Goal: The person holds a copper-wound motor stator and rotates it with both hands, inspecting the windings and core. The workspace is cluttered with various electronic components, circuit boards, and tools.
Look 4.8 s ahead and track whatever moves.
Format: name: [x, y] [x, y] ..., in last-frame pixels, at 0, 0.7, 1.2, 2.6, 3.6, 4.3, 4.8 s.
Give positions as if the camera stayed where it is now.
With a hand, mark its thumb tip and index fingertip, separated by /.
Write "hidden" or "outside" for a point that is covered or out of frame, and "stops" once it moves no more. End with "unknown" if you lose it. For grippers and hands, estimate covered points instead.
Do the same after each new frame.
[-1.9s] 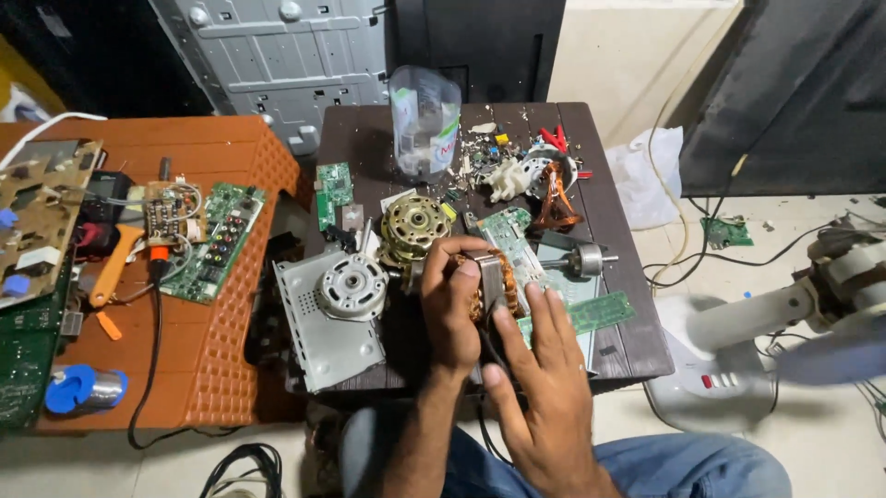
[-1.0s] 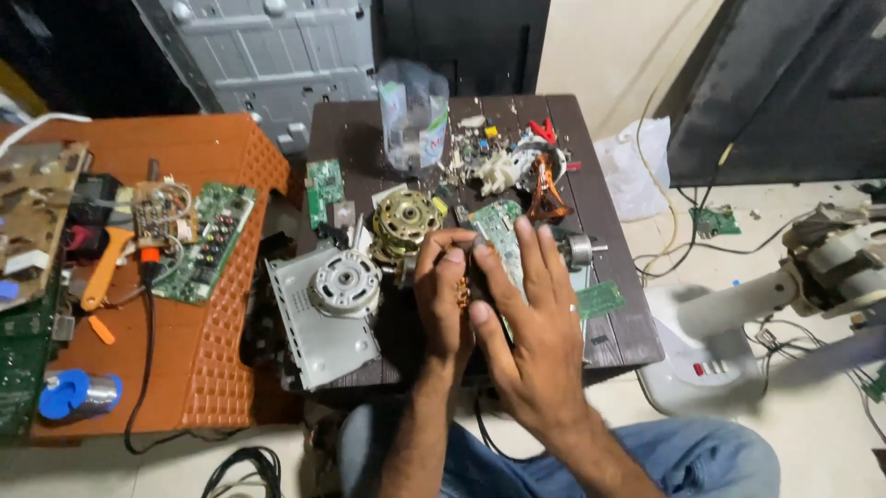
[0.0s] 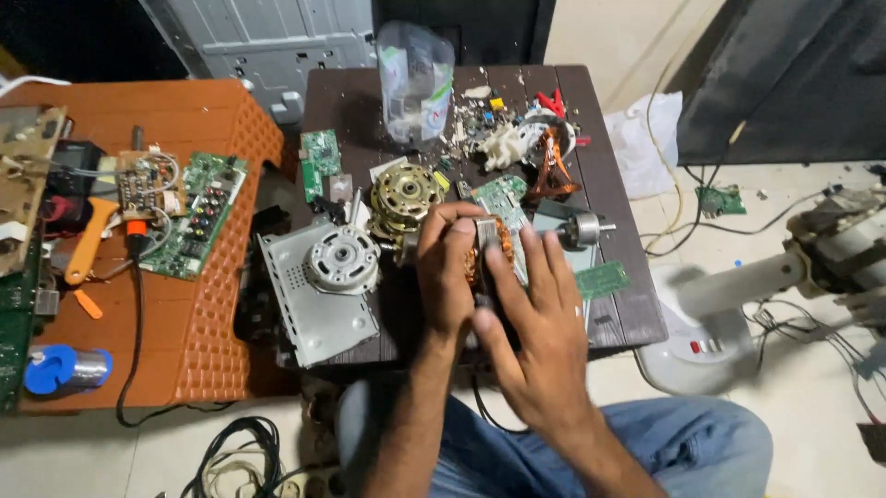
dark sandpaper strip: [487, 288] [490, 297] [488, 258] [489, 308] [485, 273] [491, 250] [496, 303]
right hand: [481, 317]/[492, 252] [487, 331]/[494, 269] [483, 289]/[492, 224] [488, 340]/[491, 276] [476, 306]/[489, 240] [487, 286]/[496, 221] [486, 337]/[498, 269]

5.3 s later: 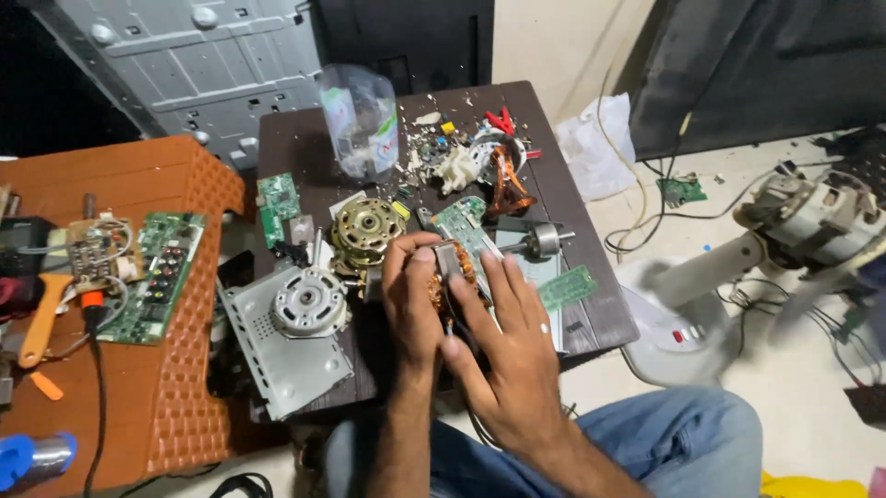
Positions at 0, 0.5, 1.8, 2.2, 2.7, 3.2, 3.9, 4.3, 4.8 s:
dark sandpaper strip: [455, 313] [451, 277] [451, 327] [450, 332] [447, 285] [440, 273] [442, 281] [437, 268] [483, 143]
right hand: [446, 345]/[454, 280] [446, 315]/[452, 252] [444, 365]/[448, 294] [444, 371]/[450, 300] [441, 326]/[447, 259] [440, 316]/[442, 247] [442, 318]/[441, 255] [435, 306]/[438, 240] [508, 202]/[492, 153]

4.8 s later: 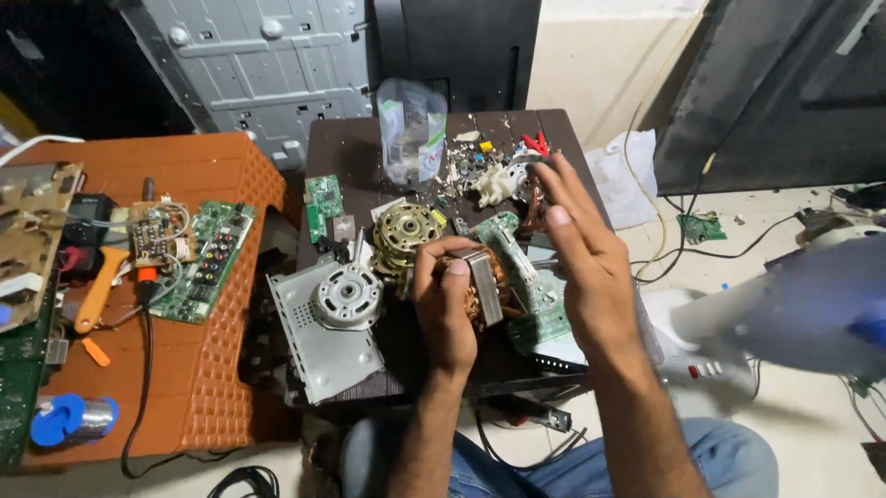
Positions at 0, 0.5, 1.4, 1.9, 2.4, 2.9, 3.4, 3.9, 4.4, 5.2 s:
copper-wound motor stator: [480, 288] [487, 297] [500, 284] [504, 285] [507, 284] [503, 287] [499, 284] [507, 288] stops
dark sandpaper strip: [530, 160] [550, 357] [537, 303] [555, 314] [552, 316] [531, 276] [508, 277] [510, 255] [517, 316] [522, 292]
left hand: [460, 272]/[469, 246] [489, 324]/[472, 260] [521, 302]/[496, 247] [531, 304]/[495, 246] [537, 297]/[498, 245] [549, 302]/[501, 243] [510, 293]/[493, 246] [532, 300]/[501, 255] [522, 305]/[507, 258] [547, 321]/[514, 254]
right hand: [551, 216]/[536, 171] [521, 343]/[521, 294] [522, 356]/[514, 308] [556, 335]/[555, 286] [537, 335]/[543, 300] [544, 304]/[557, 302] [505, 359]/[506, 297] [502, 324]/[548, 241] [499, 401]/[551, 307] [507, 373]/[544, 290]

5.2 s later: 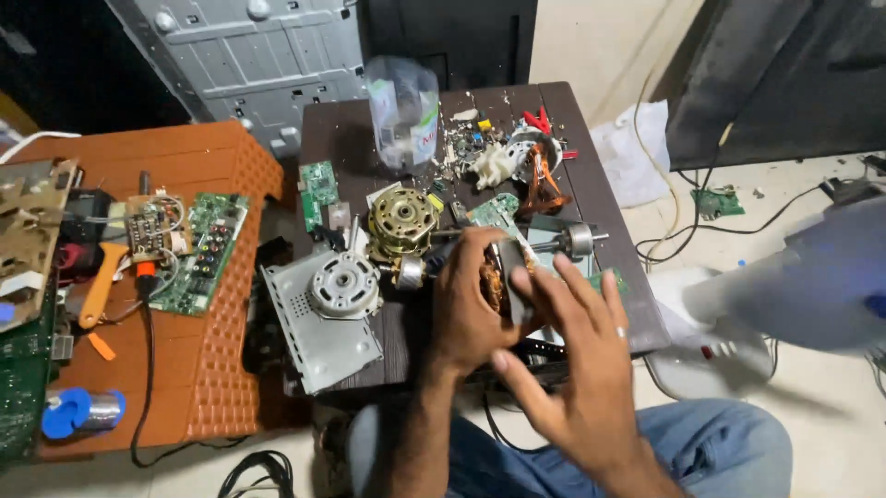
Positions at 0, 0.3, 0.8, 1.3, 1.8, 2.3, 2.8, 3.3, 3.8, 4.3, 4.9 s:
dark sandpaper strip: [515, 277] [519, 271] [514, 248] [519, 289] [513, 261] [503, 271] [506, 285] [501, 249] [507, 291] [501, 255] [495, 250]
left hand: [544, 305]/[508, 237] [541, 308]/[510, 241] [516, 276]/[504, 246] [516, 289]/[503, 237] [539, 305]/[504, 243] [530, 304]/[501, 243] [524, 296]/[494, 241] [506, 281]/[500, 252] [511, 291]/[491, 245] [537, 306]/[494, 246] [533, 301]/[493, 253]
right hand: [500, 360]/[536, 275] [498, 355]/[541, 272] [491, 309]/[531, 241] [497, 366]/[534, 289] [495, 335]/[528, 258] [490, 333]/[520, 263] [489, 367]/[523, 287] [483, 309]/[517, 236] [492, 369]/[524, 290] [486, 328]/[522, 251] [480, 328]/[524, 239]

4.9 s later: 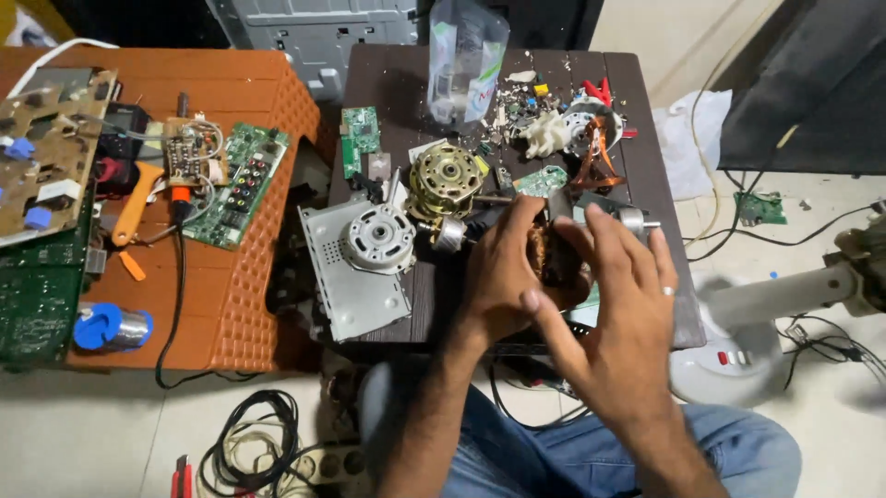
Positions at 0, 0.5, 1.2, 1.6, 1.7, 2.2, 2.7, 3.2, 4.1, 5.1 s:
dark sandpaper strip: [561, 219] [570, 258] [578, 248] [577, 237] [572, 274] [576, 222] [572, 249] [566, 248] [561, 253] [558, 336]
left hand: [583, 278]/[549, 223] [587, 287]/[567, 223] [587, 276]/[564, 217] [585, 293]/[562, 215] [574, 279]/[562, 220] [587, 297]/[559, 217] [588, 294]/[566, 220] [579, 287]/[561, 218] [579, 287]/[561, 220] [589, 282]/[566, 219]
right hand: [531, 297]/[595, 210] [541, 332]/[599, 254] [539, 314]/[607, 236] [546, 318]/[615, 228] [536, 362]/[598, 278] [549, 302]/[610, 209] [545, 325]/[612, 234] [539, 333]/[594, 242] [533, 343]/[579, 255] [562, 371]/[561, 346]

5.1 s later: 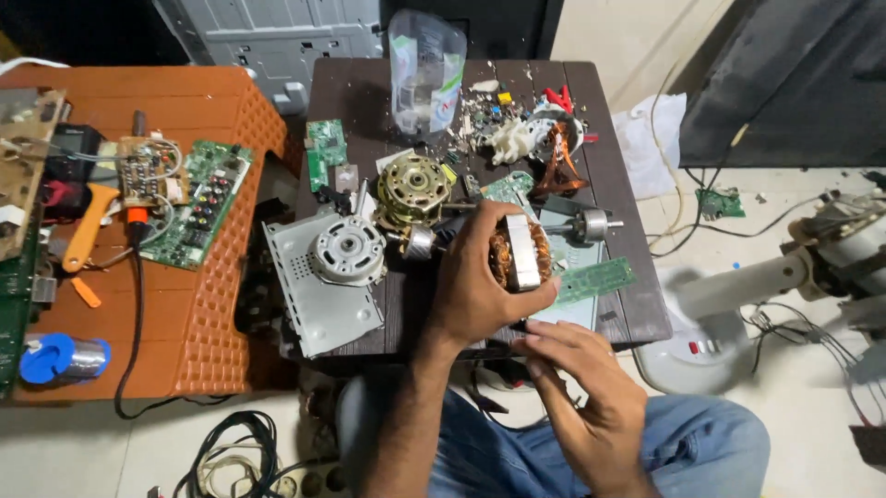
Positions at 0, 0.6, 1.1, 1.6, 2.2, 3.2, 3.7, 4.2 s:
copper-wound motor stator: [519, 253] [524, 262] [522, 256] [521, 257] [515, 253] [474, 237] [494, 256] [502, 249]
dark sandpaper strip: [523, 336] hidden hidden hidden hidden hidden [564, 394] [601, 275]
left hand: [551, 282]/[524, 221] [559, 284]/[531, 218] [557, 278]/[527, 211] [559, 276]/[528, 211] [563, 282]/[527, 208] [431, 215]/[475, 196] [458, 228]/[503, 204] [471, 222]/[498, 200]
right hand: [529, 371]/[526, 346] [575, 425]/[583, 420] [549, 411]/[559, 411] [522, 414]/[517, 402] [517, 418]/[516, 412] [516, 435]/[512, 434] [572, 390]/[564, 387] [601, 287]/[618, 272]

